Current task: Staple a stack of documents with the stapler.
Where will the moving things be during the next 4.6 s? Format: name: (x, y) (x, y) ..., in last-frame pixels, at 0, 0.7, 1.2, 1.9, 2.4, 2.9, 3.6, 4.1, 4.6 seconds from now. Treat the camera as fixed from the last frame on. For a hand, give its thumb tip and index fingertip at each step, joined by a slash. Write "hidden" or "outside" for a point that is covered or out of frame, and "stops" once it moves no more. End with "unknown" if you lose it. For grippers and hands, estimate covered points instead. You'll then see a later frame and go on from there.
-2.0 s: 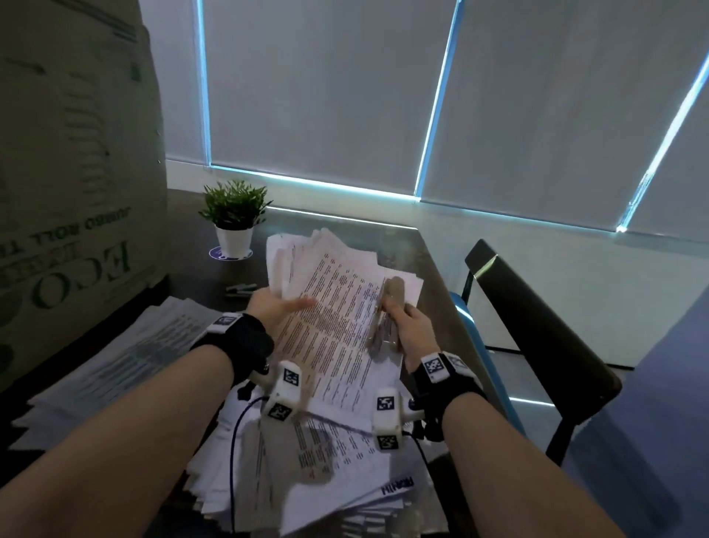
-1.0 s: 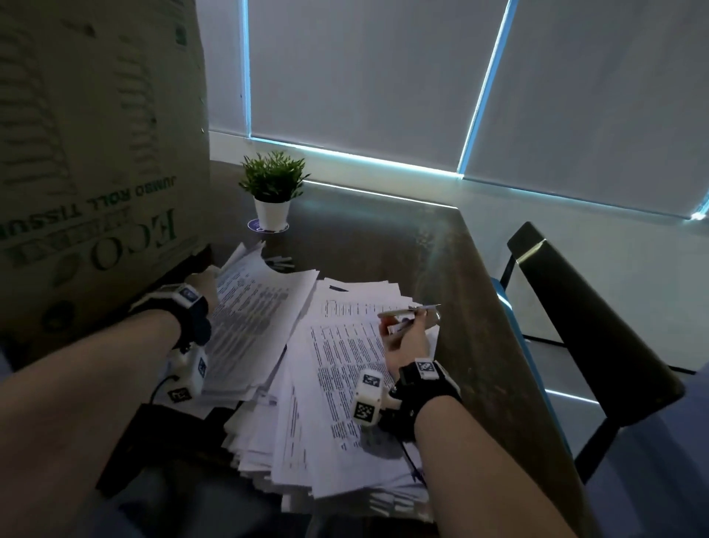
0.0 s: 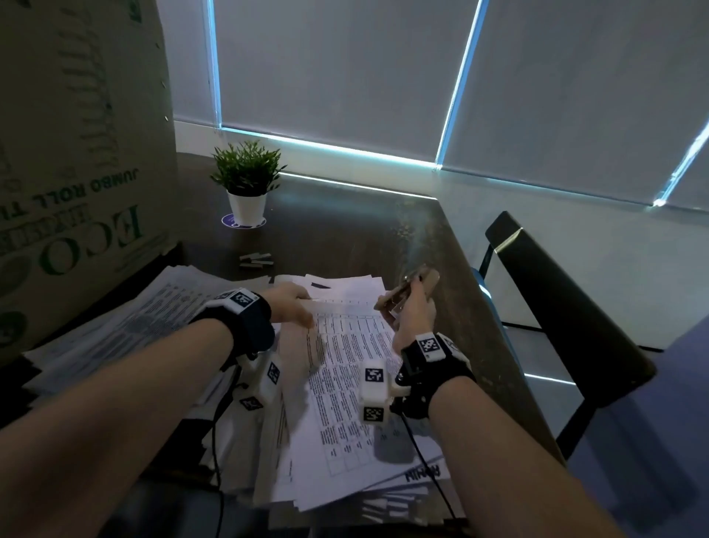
metal stapler: (408, 292) (376, 335) (372, 333) (364, 335) (398, 335) (459, 338) (501, 314) (417, 279) (361, 305)
set of printed sheets with an ADMIN page: (346, 394) (346, 394) (346, 394) (346, 394) (346, 394) (409, 401) (422, 344) (338, 290) (241, 320)
left hand: (314, 324)/(312, 313) (342, 325)/(337, 325) (360, 332)/(336, 328) (357, 331)/(334, 332) (353, 337)/(338, 329) (352, 333)/(334, 326) (360, 310)/(345, 298) (300, 282)/(279, 272) (188, 292)/(177, 279)
right hand: (410, 273)/(402, 284) (372, 334)/(358, 310) (373, 334)/(368, 314) (368, 332)/(353, 324) (386, 320)/(372, 314) (465, 331)/(442, 321) (485, 285)/(472, 320) (407, 261)/(403, 276) (364, 289)/(343, 300)

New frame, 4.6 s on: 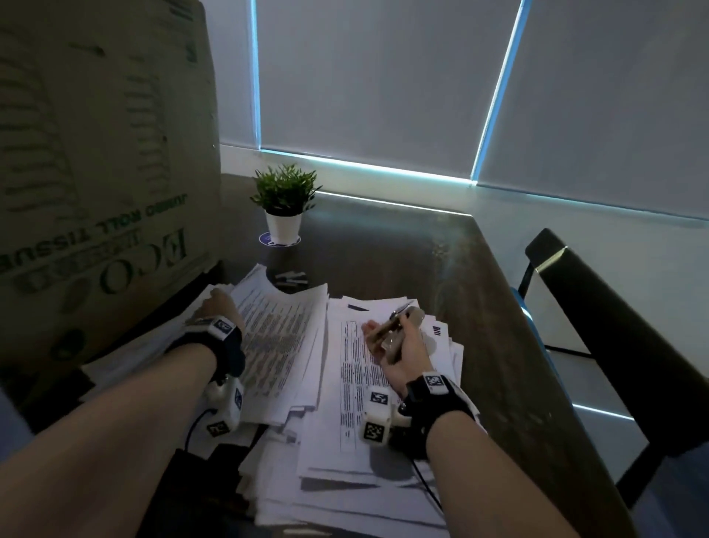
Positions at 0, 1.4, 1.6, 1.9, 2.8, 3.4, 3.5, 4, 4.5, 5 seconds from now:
metal stapler: (397, 331) (398, 352) (396, 357) (389, 355) (411, 357) (464, 351) (474, 349) (529, 343) (495, 321) (411, 290)
set of printed sheets with an ADMIN page: (277, 344) (184, 362) stops
set of printed sheets with tables: (349, 388) (349, 388) (349, 388) (349, 388) (349, 388) (430, 428) (432, 420) (452, 396) (423, 330) (353, 307)
left hand: (227, 313)/(217, 299) (366, 347)/(367, 344) (367, 345)/(364, 342) (371, 356)/(365, 350) (375, 357)/(368, 345) (357, 382)/(349, 367) (371, 370)/(345, 364) (393, 360)/(373, 347) (392, 318)/(357, 294) (303, 290)/(287, 287)
right hand: (399, 314)/(378, 325) (396, 360)/(398, 340) (395, 361)/(386, 330) (390, 354)/(381, 326) (402, 339)/(387, 336) (511, 376)/(523, 374) (530, 396)/(538, 383) (501, 330)/(510, 358) (490, 297)/(475, 313) (408, 263)/(397, 284)

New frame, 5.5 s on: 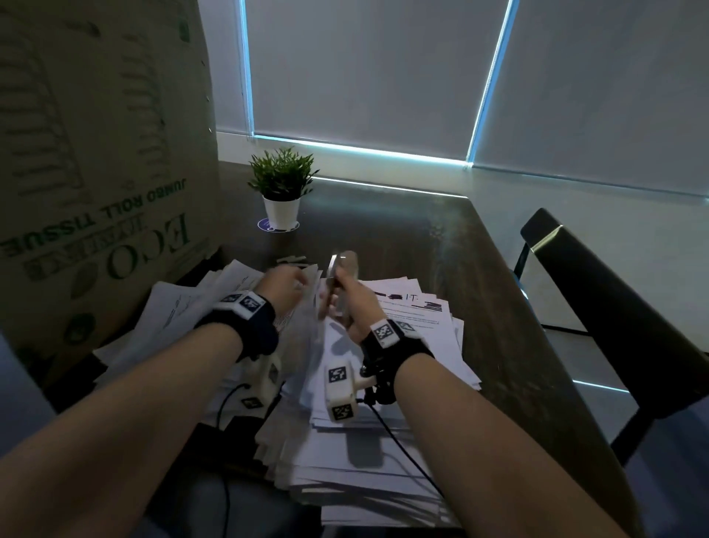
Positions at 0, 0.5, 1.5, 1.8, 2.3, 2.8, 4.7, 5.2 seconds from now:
metal stapler: (339, 282) (424, 309) (419, 334) (399, 331) (396, 329) (410, 339) (439, 335) (474, 334)
set of printed sheets with tables: (297, 327) (239, 318) stops
set of sheets marked IT: (415, 333) (415, 333) (415, 333) (415, 333) (415, 333) (415, 333) (402, 402) (418, 372)
left hand: (299, 286)/(307, 280) (362, 300)/(347, 277) (384, 347)/(375, 318) (392, 360)/(368, 308) (393, 363)/(371, 312) (393, 364)/(370, 310) (361, 346)/(354, 341) (391, 318)/(381, 302)
right hand: (335, 268)/(328, 285) (428, 292)/(414, 298) (409, 327)/(409, 305) (400, 328)/(397, 312) (396, 326)/(389, 307) (401, 323)/(387, 326) (439, 328)/(432, 335) (473, 314)/(464, 331)

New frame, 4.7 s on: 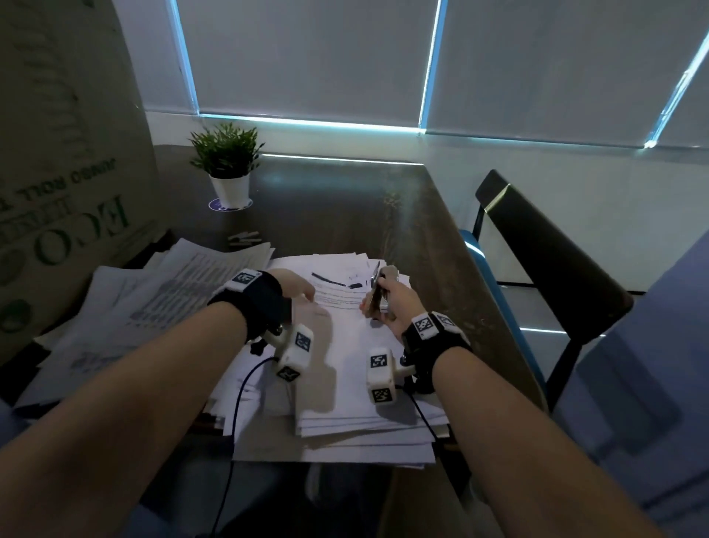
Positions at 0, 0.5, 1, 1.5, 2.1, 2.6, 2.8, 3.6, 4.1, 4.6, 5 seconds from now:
metal stapler: (381, 289) (411, 285) (398, 250) (369, 285) (371, 288) (364, 296) (353, 301) (343, 305) (377, 300) (410, 288) (436, 279)
set of sheets marked IT: (343, 349) (349, 318) (321, 267) (243, 290) (168, 294) stops
set of printed sheets with tables: hidden hidden (360, 364) (360, 364) (360, 364) (360, 364) (360, 364) (360, 364) (360, 364) (383, 359) (386, 355)
left hand: (309, 307)/(304, 305) (330, 276)/(322, 263) (282, 265)/(265, 260) (217, 257)/(218, 237) (303, 289)/(291, 276) (328, 301)/(324, 287) (333, 309)/(329, 289) (330, 309)/(320, 291) (329, 320)/(320, 300) (337, 307)/(304, 302) (316, 318)/(307, 309)
right hand: (381, 283)/(374, 290) (409, 266)/(403, 283) (397, 234)/(387, 247) (374, 269)/(363, 277) (377, 269)/(366, 277) (361, 295)/(357, 275) (352, 292)/(343, 280) (352, 302)/(340, 304) (368, 284)/(351, 285) (448, 296)/(444, 295) (446, 276)/(450, 281)

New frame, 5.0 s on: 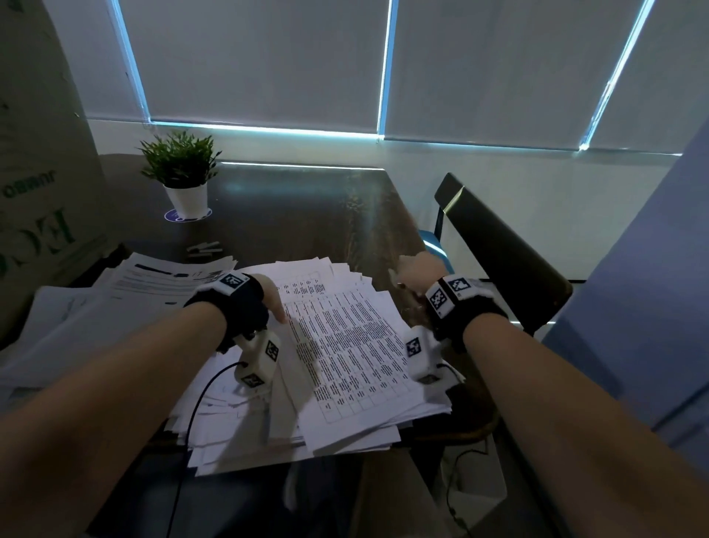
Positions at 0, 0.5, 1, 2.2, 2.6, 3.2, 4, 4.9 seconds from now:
metal stapler: (395, 278) (373, 309) (395, 271) (319, 294) (320, 290) (355, 294) (315, 307) (325, 305)
set of printed sheets with tables: (349, 355) (335, 350) (330, 302) (126, 303) stops
set of printed sheets with tables: hidden hidden hidden (287, 345) (282, 335) (314, 353) (331, 372) (331, 372)
left hand: (280, 325)/(271, 316) (323, 329)/(308, 313) (306, 297)/(297, 282) (265, 306)/(284, 289) (236, 295)/(241, 284) (269, 296)/(268, 278) (295, 315)/(284, 318) (301, 313)/(296, 317)
right hand: (405, 275)/(409, 279) (355, 306)/(368, 315) (389, 260)/(388, 280) (315, 278)/(310, 291) (315, 272)/(318, 298) (340, 285)/(361, 291) (314, 299)/(303, 285) (329, 299)/(316, 287)

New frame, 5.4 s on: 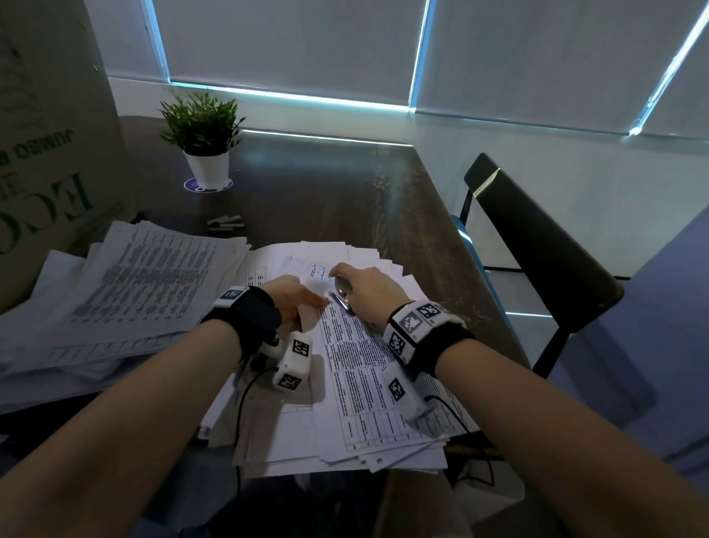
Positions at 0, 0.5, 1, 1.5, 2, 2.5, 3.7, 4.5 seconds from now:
metal stapler: (342, 294) (360, 307) (391, 293) (410, 282) (431, 270) (447, 256) (293, 258) (372, 280)
set of printed sheets with tables: (360, 372) (360, 372) (360, 372) (383, 342) (377, 289) (381, 275) (257, 266) (165, 270)
left hand: (326, 303)/(319, 305) (327, 305)/(319, 299) (331, 306)/(328, 307) (338, 291)/(307, 288) (334, 280)/(331, 267) (318, 267)/(316, 257) (211, 194)/(193, 167) (288, 284)/(292, 264)
right hand: (341, 285)/(332, 275) (353, 287)/(337, 284) (391, 278)/(375, 274) (471, 271)/(476, 276) (423, 252)/(424, 273) (439, 238)/(436, 250) (279, 247)/(285, 262) (363, 256)/(360, 287)

